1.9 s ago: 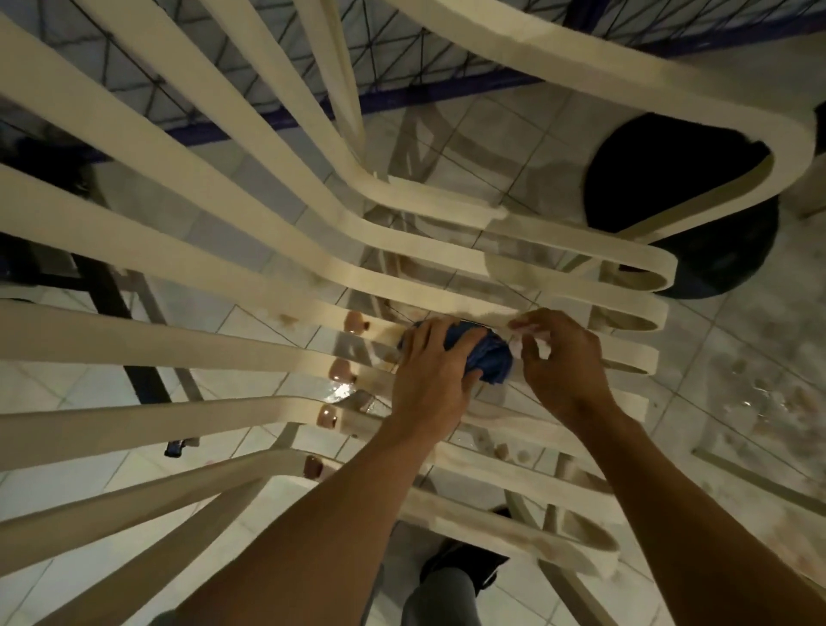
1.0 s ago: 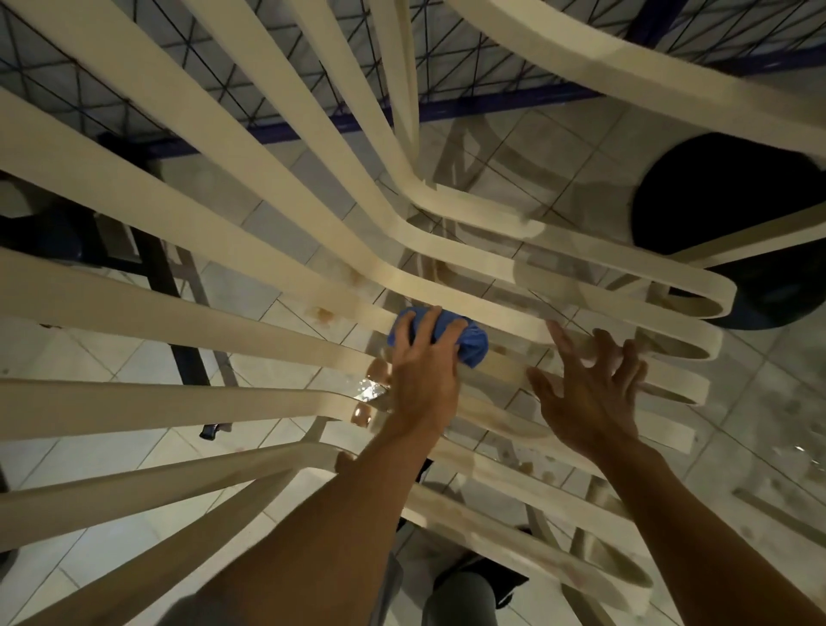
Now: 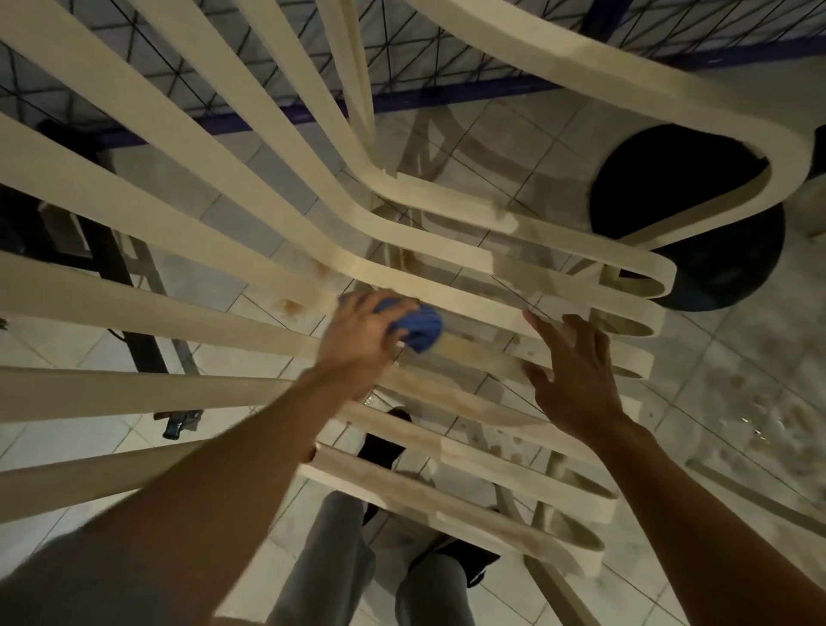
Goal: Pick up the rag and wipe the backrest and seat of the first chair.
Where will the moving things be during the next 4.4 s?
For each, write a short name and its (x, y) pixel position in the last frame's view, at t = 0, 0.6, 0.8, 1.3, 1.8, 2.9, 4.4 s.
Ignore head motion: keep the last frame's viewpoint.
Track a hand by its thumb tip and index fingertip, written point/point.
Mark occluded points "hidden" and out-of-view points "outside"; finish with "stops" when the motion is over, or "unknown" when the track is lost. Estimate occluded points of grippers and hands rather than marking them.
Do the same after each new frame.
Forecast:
blue rag: (403, 323) (455, 342) (386, 318) (546, 373) (448, 336) (422, 334) (411, 322)
left hand: (396, 326)/(408, 301) (440, 349)/(458, 321) (370, 328)/(386, 305) (556, 386)/(567, 351) (450, 347)/(459, 319) (430, 339)/(425, 313) (400, 327)/(411, 299)
right hand: (523, 361)/(532, 307) (535, 363)/(543, 311) (531, 361)/(545, 311) (608, 376)/(593, 338) (620, 375)/(606, 335) (638, 361)/(618, 339) (549, 349)/(551, 317)

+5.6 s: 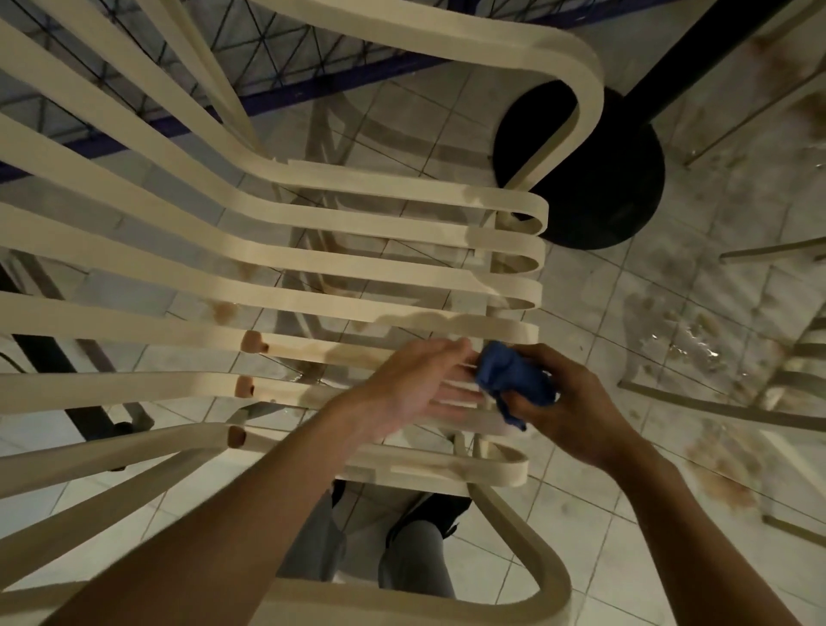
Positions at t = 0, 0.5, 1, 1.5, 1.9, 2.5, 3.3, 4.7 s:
blue rag: (514, 378) (512, 375) (505, 374) (485, 367) (500, 368) (486, 369) (474, 369) (473, 366)
left hand: (467, 347)/(482, 361) (396, 310)/(372, 254) stops
right hand: (503, 401)/(506, 350) (495, 390)/(507, 347) (499, 379)/(493, 355) (459, 372)/(464, 346) (485, 375)/(489, 350) (472, 372)/(484, 343) (460, 375)/(470, 347) (448, 369)/(461, 344)

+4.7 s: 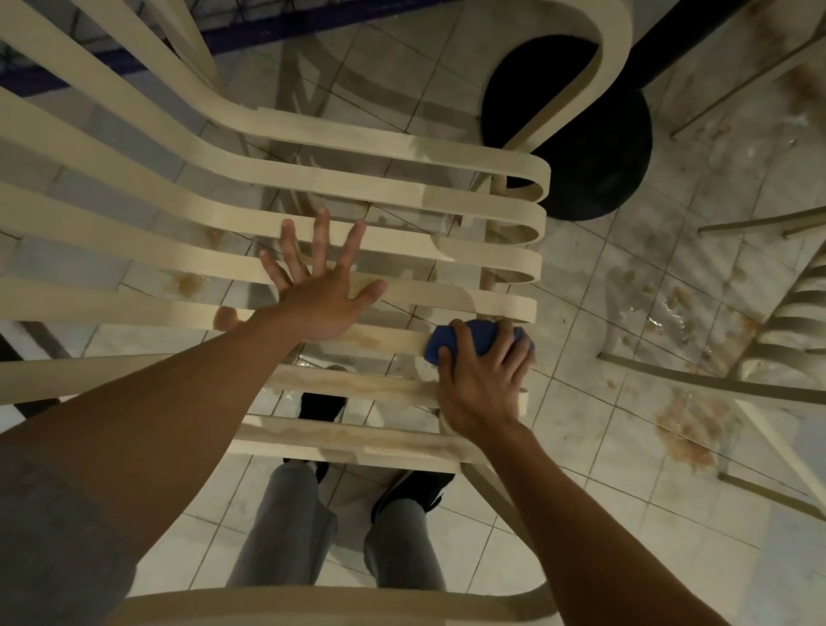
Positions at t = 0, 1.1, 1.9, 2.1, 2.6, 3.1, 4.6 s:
blue rag: (471, 343) (481, 303) (391, 312) (356, 306) (359, 309) (327, 303) (306, 297)
left hand: (387, 288)/(364, 224) (416, 270)/(429, 281) (275, 252)/(276, 197) (282, 251)/(288, 199) (282, 248)/(285, 195) (296, 271)/(305, 229) (346, 326)/(333, 277)
right hand: (445, 346)/(457, 320) (475, 323)/(482, 284) (368, 319)/(384, 271) (329, 312)/(347, 264) (341, 312)/(363, 269) (365, 295)/(360, 254) (399, 332)/(380, 264)

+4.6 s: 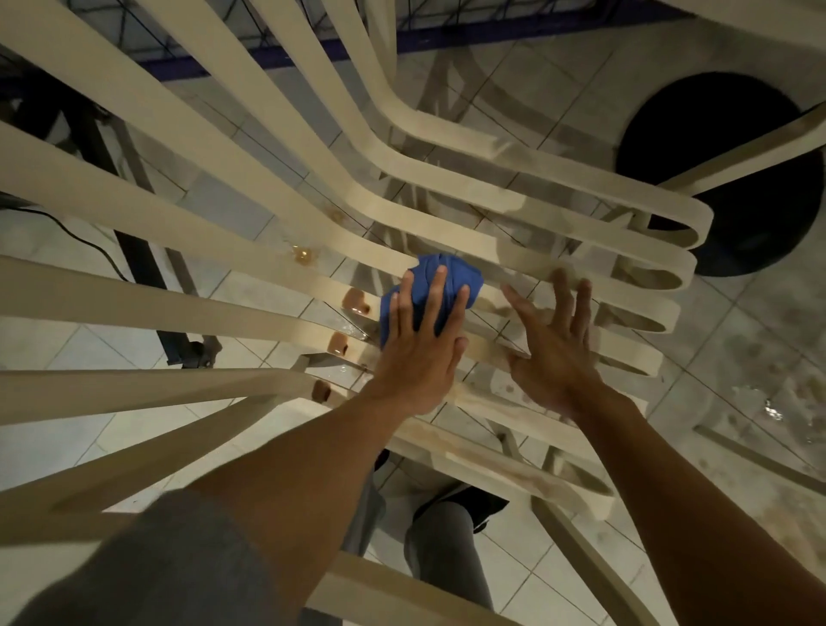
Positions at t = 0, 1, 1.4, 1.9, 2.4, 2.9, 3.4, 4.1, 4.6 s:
blue rag: (430, 297) (488, 317) (576, 366) (468, 315) (412, 278) (390, 291) (371, 285) (369, 284) (432, 304)
left hand: (460, 334)/(459, 284) (520, 355)/(516, 299) (599, 427)/(629, 362) (468, 355)/(486, 312) (365, 304)/(394, 260) (405, 314)/(400, 261) (362, 323)/(383, 259) (367, 317)/(379, 256) (423, 336)/(449, 275)
right hand: (509, 351)/(508, 281) (592, 342)/(573, 295) (632, 326)/(619, 286) (535, 348)/(552, 292) (480, 347)/(511, 279) (476, 352)/(503, 282) (476, 352)/(503, 285) (477, 352)/(503, 284) (482, 354)/(512, 284)

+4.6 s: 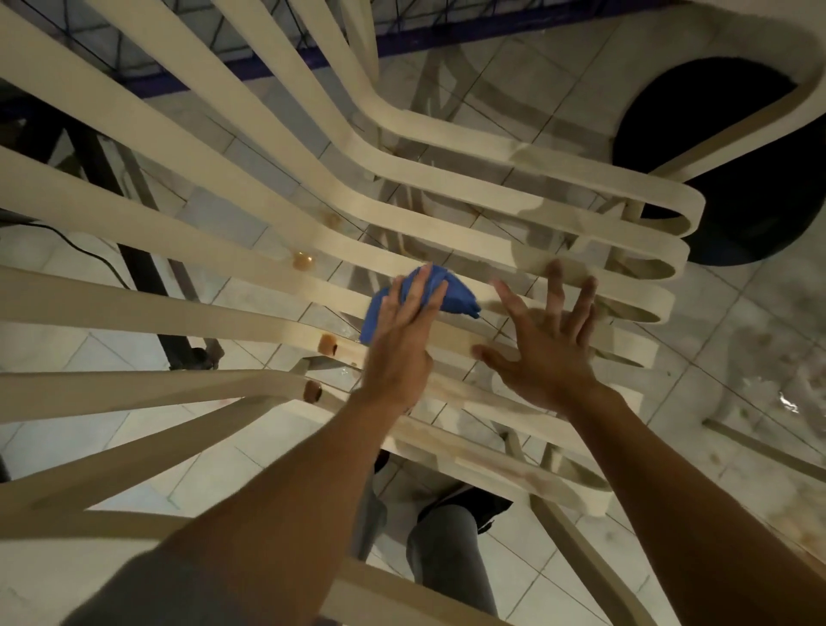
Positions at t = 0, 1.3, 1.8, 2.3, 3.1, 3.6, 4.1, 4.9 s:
blue rag: (419, 301) (557, 370) (607, 389) (651, 393) (641, 490) (618, 456) (587, 449) (561, 437)
left hand: (412, 333)/(435, 271) (478, 337)/(480, 282) (484, 341)/(482, 286) stops
right hand: (472, 349)/(499, 278) (522, 381)/(543, 346) (595, 404)/(604, 361) (646, 407)/(647, 382) (627, 520)/(636, 499) (595, 476)/(601, 443) (586, 436)/(581, 420) (558, 428)/(564, 416)

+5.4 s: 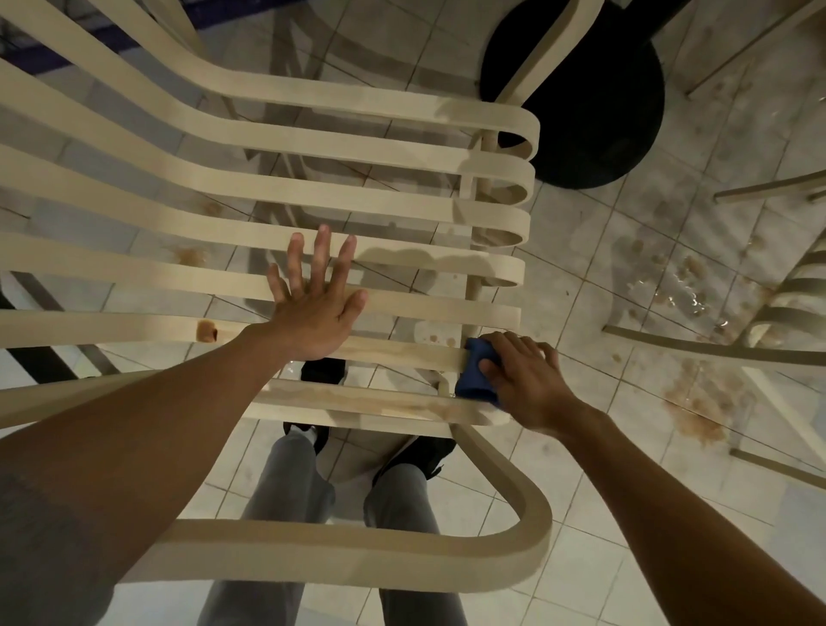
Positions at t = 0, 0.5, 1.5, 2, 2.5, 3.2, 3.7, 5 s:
blue rag: (481, 369) (431, 364) (470, 367) (468, 364) (419, 355) (407, 358) (424, 361) (432, 362)
left hand: (365, 292)/(352, 239) (366, 293)/(354, 240) (363, 292)/(353, 240) (356, 288)/(349, 235) (319, 282)/(308, 211) (319, 282)/(309, 208) (318, 281)/(306, 211) (286, 272)/(271, 209)
right hand: (482, 357)/(477, 345) (429, 357)/(432, 341) (473, 356)/(470, 341) (453, 369)/(466, 335) (406, 355)/(413, 331) (402, 350)/(413, 332) (421, 353)/(428, 331) (424, 352)/(435, 337)

